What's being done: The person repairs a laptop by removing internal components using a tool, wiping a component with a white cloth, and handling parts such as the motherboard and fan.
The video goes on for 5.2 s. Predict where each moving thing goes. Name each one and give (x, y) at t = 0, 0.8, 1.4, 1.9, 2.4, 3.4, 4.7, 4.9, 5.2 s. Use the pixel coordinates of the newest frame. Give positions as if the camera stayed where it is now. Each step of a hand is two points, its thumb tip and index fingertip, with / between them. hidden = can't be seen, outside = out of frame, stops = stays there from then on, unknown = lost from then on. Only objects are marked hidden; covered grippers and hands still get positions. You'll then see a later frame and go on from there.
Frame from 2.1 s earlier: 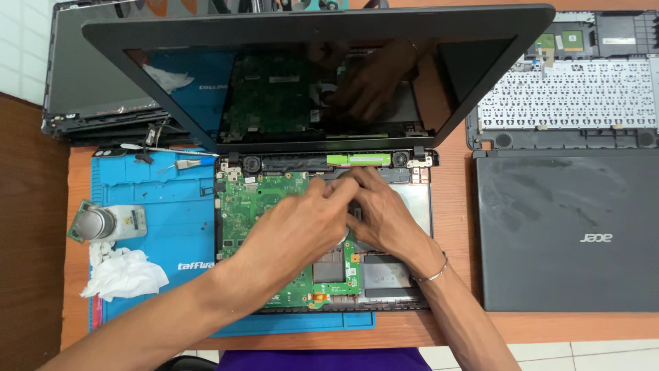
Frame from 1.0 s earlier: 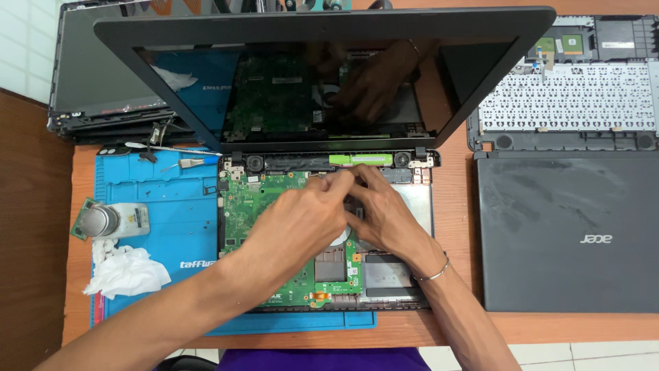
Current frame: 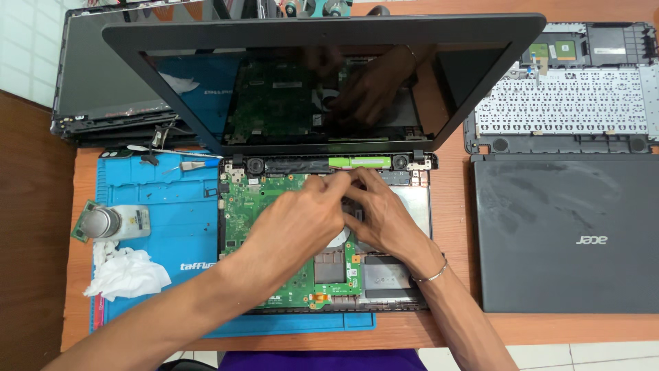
lime-green handled screwdriver: hidden (254, 200) (259, 199) (261, 201) (290, 208) hidden hidden hidden hidden
left hand: (306, 213)/(313, 195) (246, 204)/(241, 201) (252, 204)/(248, 202) (255, 206)/(251, 203) (273, 218)/(283, 204) (320, 207)/(322, 205) (321, 217)/(329, 205) (306, 221)/(323, 201) (321, 218)/(325, 214)
right hand: (341, 220)/(336, 191) (331, 221)/(329, 191) (327, 223)/(329, 192) (328, 222)/(327, 192) (331, 222)/(328, 192) (340, 221)/(338, 198) (351, 220)/(341, 199) (347, 220)/(337, 196) (345, 221)/(339, 200)

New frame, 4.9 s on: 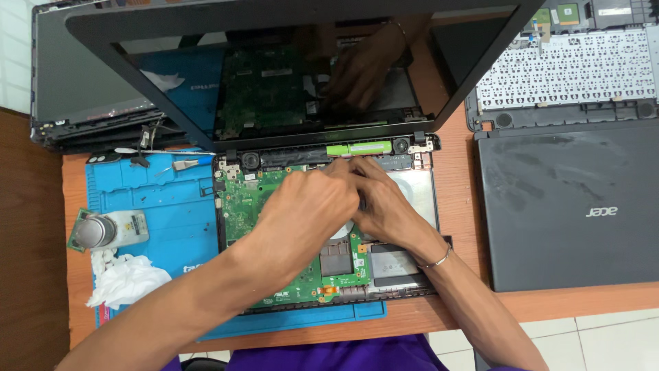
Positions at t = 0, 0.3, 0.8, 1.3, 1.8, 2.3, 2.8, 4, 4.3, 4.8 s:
left hand: (304, 214)/(321, 192) (319, 209)/(323, 205) (312, 209)/(317, 198) (301, 202)/(321, 175) (303, 203)/(320, 178) (300, 212)/(312, 192) (313, 209)/(324, 189) (257, 218)/(261, 215) (263, 218)/(269, 222) (257, 215)/(270, 216)
right hand: (347, 209)/(334, 185) (344, 210)/(337, 189) (340, 209)/(337, 189) (335, 213)/(333, 185) (337, 212)/(334, 184) (338, 212)/(337, 187) (343, 210)/(336, 187) (330, 214)/(328, 185) (334, 210)/(331, 190) (327, 201)/(322, 183)

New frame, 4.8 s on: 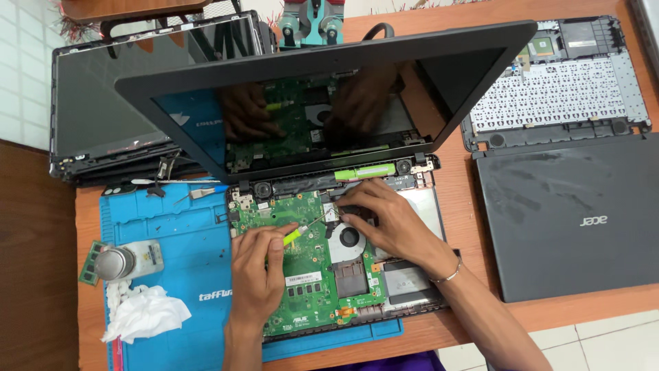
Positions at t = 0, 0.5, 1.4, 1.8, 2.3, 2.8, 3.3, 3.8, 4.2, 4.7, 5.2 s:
right hand: (345, 221)/(340, 204) (336, 213)/(335, 203) (339, 204)/(336, 196) (341, 209)/(333, 197) (341, 206)/(339, 200) (340, 206)/(339, 201) (343, 208)/(338, 202) (345, 209)/(340, 202) (352, 223)/(336, 206) stops

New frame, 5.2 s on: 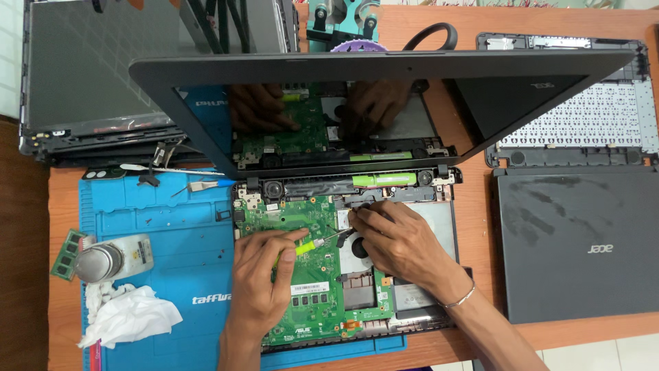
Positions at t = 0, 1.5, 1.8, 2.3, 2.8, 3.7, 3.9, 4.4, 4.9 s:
right hand: (367, 239)/(351, 216) (357, 223)/(352, 212) (360, 227)/(355, 215) (357, 225)/(351, 211) (362, 225)/(353, 212) (362, 226)/(354, 211) (368, 239)/(356, 212) (371, 246)/(363, 219) (379, 246)/(363, 214)

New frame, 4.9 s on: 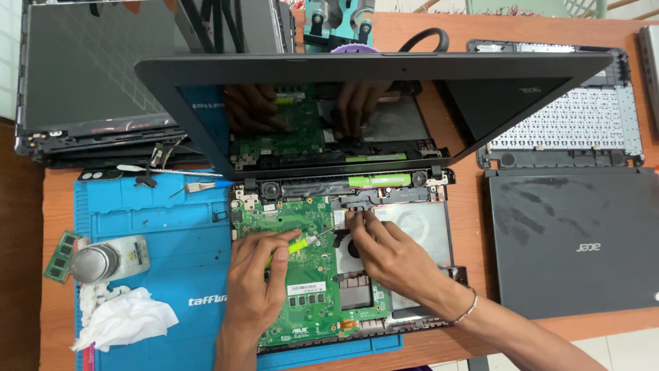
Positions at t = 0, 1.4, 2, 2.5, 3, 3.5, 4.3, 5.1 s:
right hand: (374, 245)/(358, 214) (348, 223)/(345, 212) (359, 215)/(355, 211) stops

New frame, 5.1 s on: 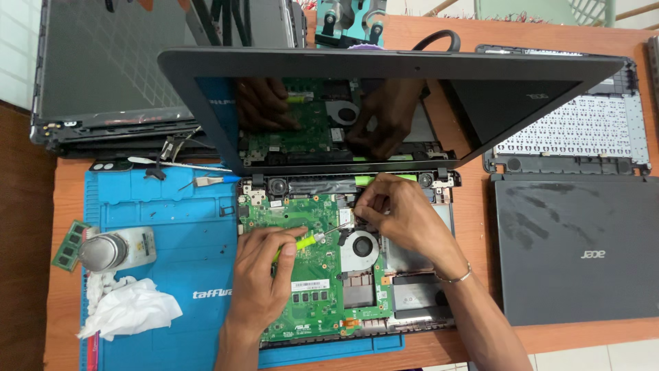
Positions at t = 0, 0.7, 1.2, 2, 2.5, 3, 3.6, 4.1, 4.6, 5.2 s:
lime-green handled screwdriver: (308, 241) (308, 242) (309, 242) (309, 242) (302, 231) (300, 231) hidden hidden hidden (284, 253)
left hand: (292, 242)/(295, 249) (292, 242)/(295, 249) (293, 243)/(295, 250) (294, 243)/(295, 249) (297, 241)/(287, 238) (302, 240)/(294, 227) (329, 224)/(348, 212) (327, 224)/(349, 215) (335, 230)/(342, 213) (330, 256)/(323, 245)

